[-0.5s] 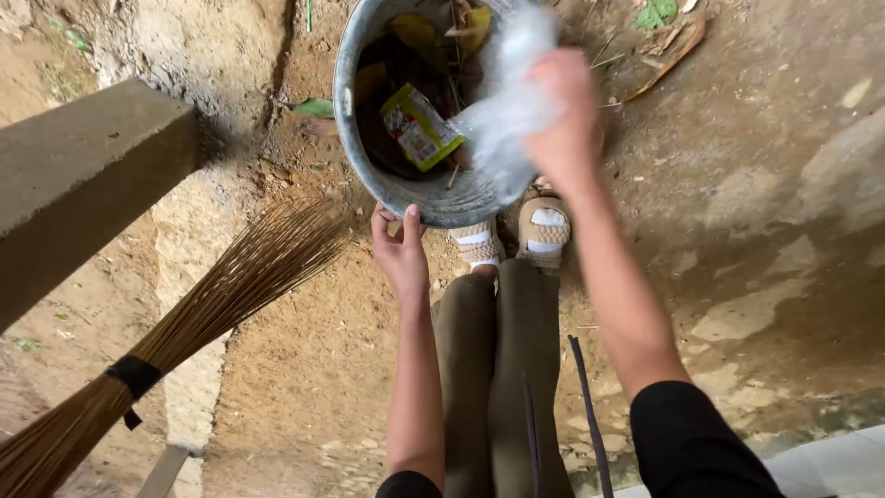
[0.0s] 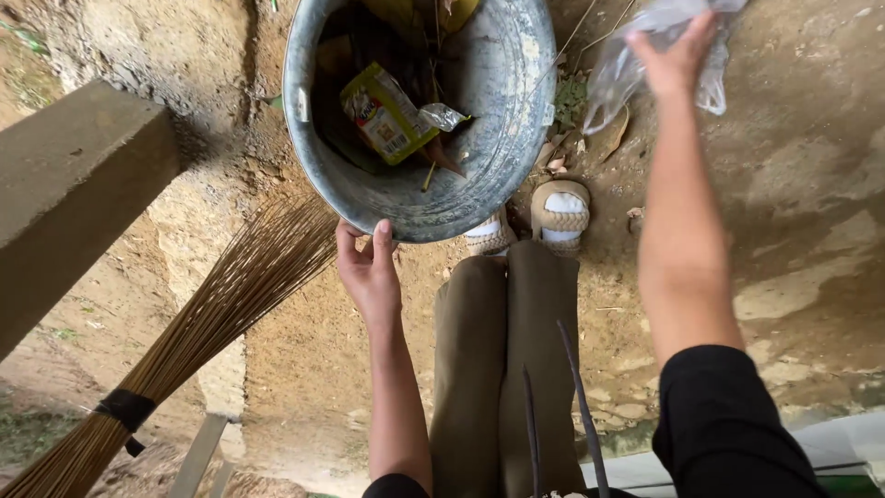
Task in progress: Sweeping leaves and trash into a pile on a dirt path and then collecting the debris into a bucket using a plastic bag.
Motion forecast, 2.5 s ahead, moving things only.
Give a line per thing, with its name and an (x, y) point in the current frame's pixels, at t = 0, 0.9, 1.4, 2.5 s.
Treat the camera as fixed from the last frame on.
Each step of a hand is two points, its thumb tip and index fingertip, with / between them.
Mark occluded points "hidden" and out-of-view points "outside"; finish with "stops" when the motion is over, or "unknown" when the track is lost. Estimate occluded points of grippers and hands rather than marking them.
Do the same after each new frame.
gray plastic bucket: (419, 100) (417, 109) (418, 103) (414, 82)
clear plastic bag: (661, 55) (511, 144) (629, 118) (444, 117)
long orange-brown leaf: (644, 46) (543, 46) (407, 39) (407, 39)
left hand: (383, 224)/(375, 216) (394, 231)/(376, 214) (384, 224)/(373, 216) (382, 212)/(357, 194)
right hand: (629, 38)/(699, 1) (519, 136)/(521, 112) (620, 118)/(652, 98) (451, 157)/(468, 125)

